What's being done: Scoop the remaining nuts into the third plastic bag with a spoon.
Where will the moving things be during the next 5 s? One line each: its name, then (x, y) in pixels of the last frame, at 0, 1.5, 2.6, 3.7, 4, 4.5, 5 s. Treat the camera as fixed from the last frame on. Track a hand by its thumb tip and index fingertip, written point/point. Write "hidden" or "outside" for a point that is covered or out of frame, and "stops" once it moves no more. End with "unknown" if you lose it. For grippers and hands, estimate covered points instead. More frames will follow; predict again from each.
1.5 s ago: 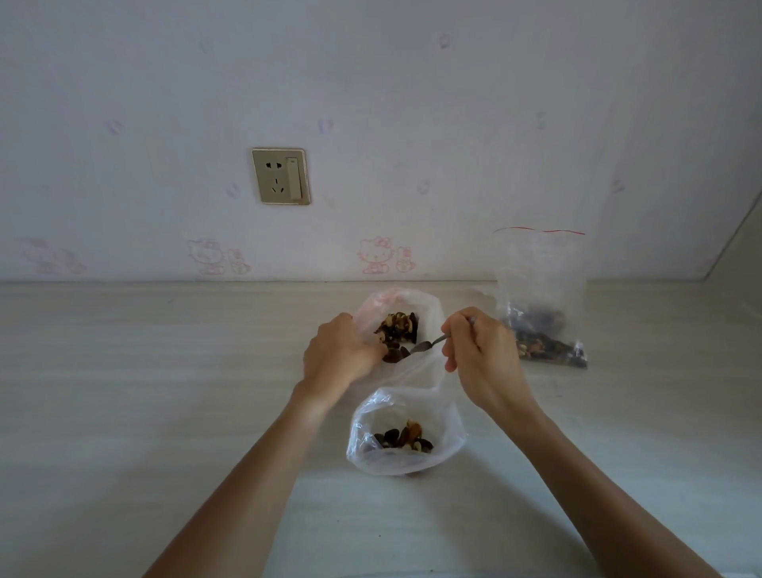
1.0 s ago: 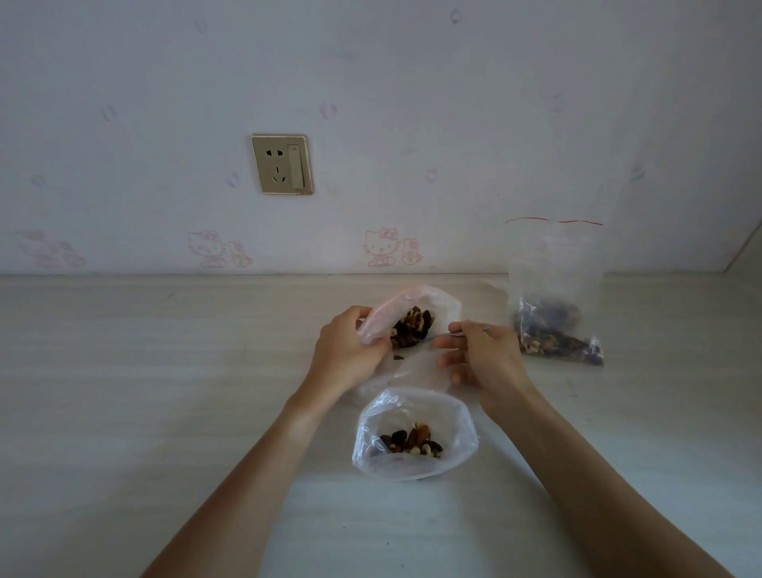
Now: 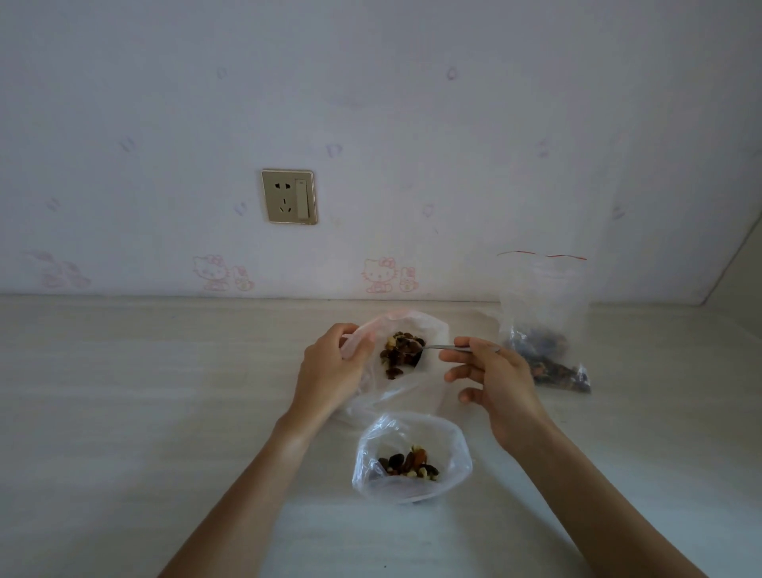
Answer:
small metal spoon: (441, 347) (482, 397) (446, 339) (455, 346) (446, 352) (447, 349) (452, 347)
thin pinkish-white plastic bag: (396, 359) (392, 354) (397, 359) (413, 358) (414, 358) (405, 359) (401, 359)
clear zip bag with folded rim: (411, 459) (411, 440) (413, 447) stops
left hand: (372, 333)/(365, 328) (390, 412)/(377, 417) (393, 331)/(371, 352) (394, 328)/(397, 326) (392, 331)/(397, 327) (392, 331)/(400, 330) (384, 325)/(375, 312)
right hand: (474, 344)/(454, 345) (527, 375)/(499, 394) (461, 328)/(452, 344) (478, 318)/(461, 343) (470, 337)/(452, 350) (473, 338)/(452, 347) (485, 337)/(463, 346)

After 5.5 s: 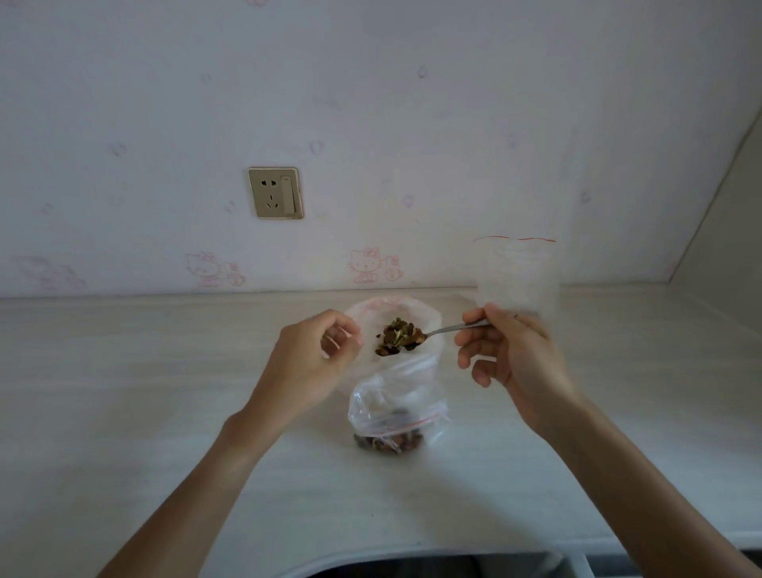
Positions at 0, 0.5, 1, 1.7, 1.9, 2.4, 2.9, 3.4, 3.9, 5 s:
small metal spoon: (445, 330) (453, 400) (461, 360) (429, 335) (429, 339) (418, 346) (428, 341) (424, 336) (427, 318) (426, 370)
left hand: (361, 336)/(359, 339) (377, 380)/(376, 394) (372, 375)/(364, 393) (383, 332)/(353, 340) (360, 349)/(348, 361) (366, 341)/(360, 351) (375, 341)/(372, 346) (368, 340)/(362, 346) (347, 316)/(334, 307) (349, 374)/(347, 396)
right hand: (486, 308)/(463, 325) (478, 378)/(465, 407) (504, 329)/(481, 356) (445, 313)/(430, 330) (447, 313)/(432, 334) (443, 336)/(425, 345) (448, 335)/(433, 340) (447, 330)/(431, 335) (463, 312)/(444, 317) (464, 348)/(438, 366)

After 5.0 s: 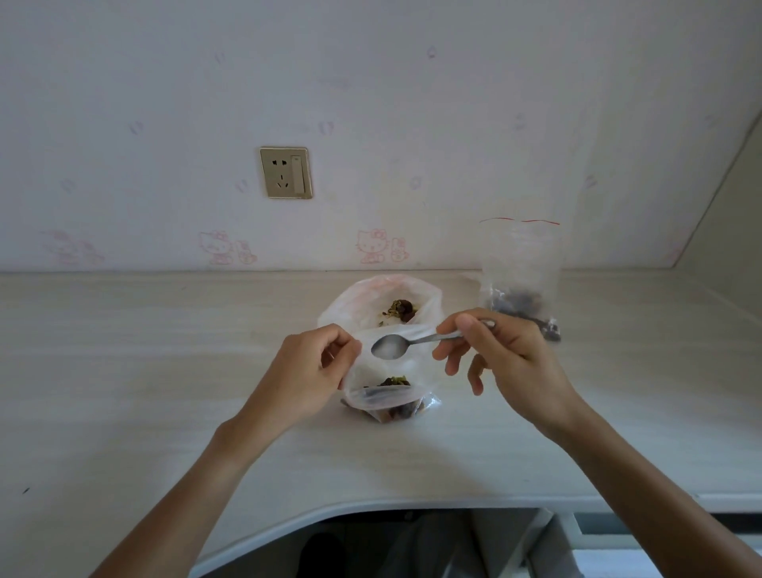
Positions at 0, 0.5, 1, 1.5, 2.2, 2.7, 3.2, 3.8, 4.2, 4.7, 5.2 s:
small metal spoon: (429, 338) (425, 306) (433, 326) (421, 325) (430, 309) (429, 315) (432, 306) (431, 304) (433, 307) (435, 291) (441, 356)
left hand: (356, 343)/(353, 363) (346, 301)/(317, 300) (389, 344)/(346, 313) (370, 356)/(350, 319) (371, 351)/(352, 319) (390, 303)/(350, 280) (373, 311)/(373, 316) (387, 283)/(364, 308) (383, 280)/(364, 307) (363, 280)/(350, 267) (369, 351)/(364, 368)
right hand: (465, 317)/(440, 334) (461, 290)/(438, 304) (443, 308)/(429, 328) (450, 304)/(437, 320) (454, 289)/(440, 303) (453, 295)/(437, 308) (458, 284)/(442, 301) (447, 292)/(433, 302) (457, 293)/(442, 305) (467, 273)/(450, 287) (468, 328)/(451, 346)

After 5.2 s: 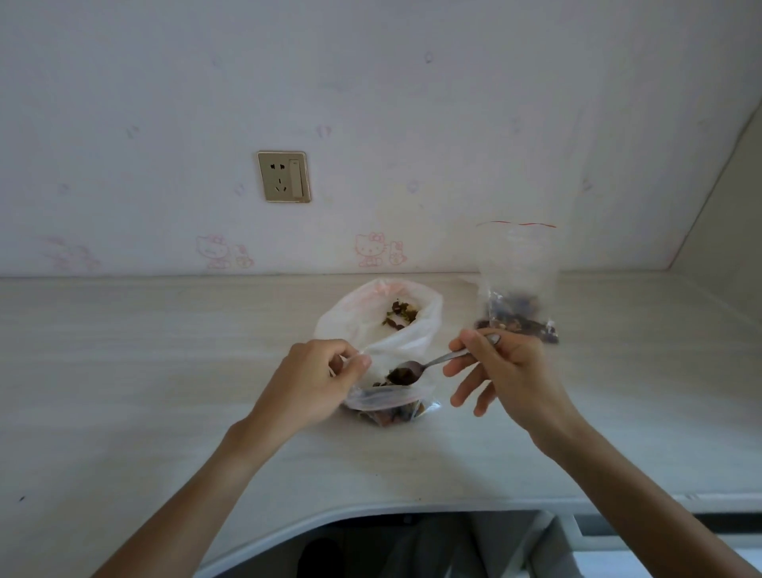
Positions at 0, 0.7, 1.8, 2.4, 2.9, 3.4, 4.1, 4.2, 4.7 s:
small metal spoon: (441, 359) (449, 327) (430, 303) (426, 304) (426, 309) (430, 308) (422, 304) (423, 306) (423, 312)
left hand: (368, 355)/(363, 372) (355, 326)/(342, 348) (364, 310)/(350, 306) (366, 310)/(375, 309) (370, 311)/(374, 303) (381, 315)/(375, 310) (368, 308)/(378, 305) (365, 307)/(374, 304) (374, 312)/(378, 305)
right hand: (468, 331)/(451, 349) (486, 305)/(464, 322) (439, 294)/(437, 304) (443, 293)/(434, 310) (440, 289)/(434, 309) (458, 297)/(438, 306) (439, 292)/(429, 305) (440, 292)/(430, 307) (450, 301)/(435, 309)

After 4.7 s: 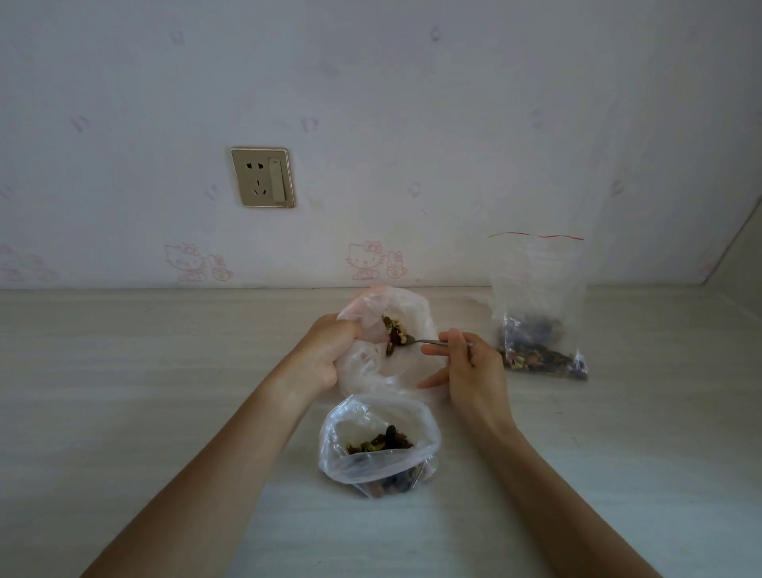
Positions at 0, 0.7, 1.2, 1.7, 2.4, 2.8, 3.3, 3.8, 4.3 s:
small metal spoon: (426, 342) (430, 340) (430, 342) (433, 331) (448, 423) (442, 419) (425, 332) (421, 330) (418, 336)
thin pinkish-white plastic bag: (385, 341) (384, 348) (379, 347) (373, 348) (373, 348) (373, 348) (373, 348) (370, 347) (374, 339)
left hand: (368, 340)/(373, 331) (352, 338)/(362, 342) (359, 349)/(364, 325) (342, 323)/(338, 294) (362, 402)/(363, 413) (356, 390)/(353, 402) (375, 323)/(331, 287) (354, 316)/(345, 329) (367, 302)/(356, 302)
right hand: (459, 330)/(440, 338) (467, 332)/(443, 339) (469, 333)/(446, 342) (486, 318)/(460, 330) (495, 400)/(464, 418) (490, 402)/(462, 422) (468, 309)/(441, 327) (455, 312)/(433, 327) (444, 319)/(425, 332)

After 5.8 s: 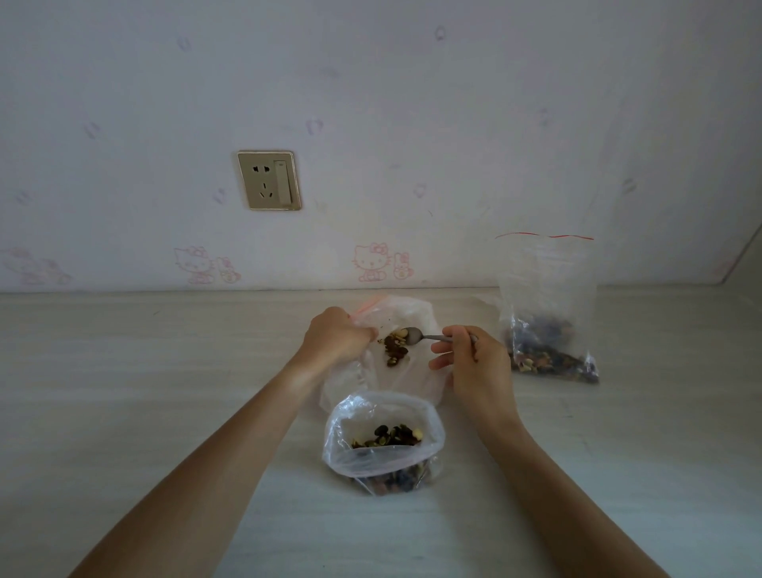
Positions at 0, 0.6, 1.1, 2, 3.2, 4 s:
small metal spoon: (436, 337) (424, 344) (426, 343) (427, 324) (397, 453) (415, 340)
thin pinkish-white plastic bag: (387, 348) (386, 345) (385, 347) (368, 346) stops
left hand: (373, 330)/(356, 340) (374, 338)/(376, 332) (377, 345)/(384, 325) (347, 328)/(345, 296) (328, 420)/(329, 441) (360, 342)/(307, 331)
right hand: (463, 328)/(444, 333) (450, 334)/(426, 343) (459, 330)/(433, 340) (473, 310)/(446, 319) (450, 447)/(418, 447) (457, 317)/(430, 334)

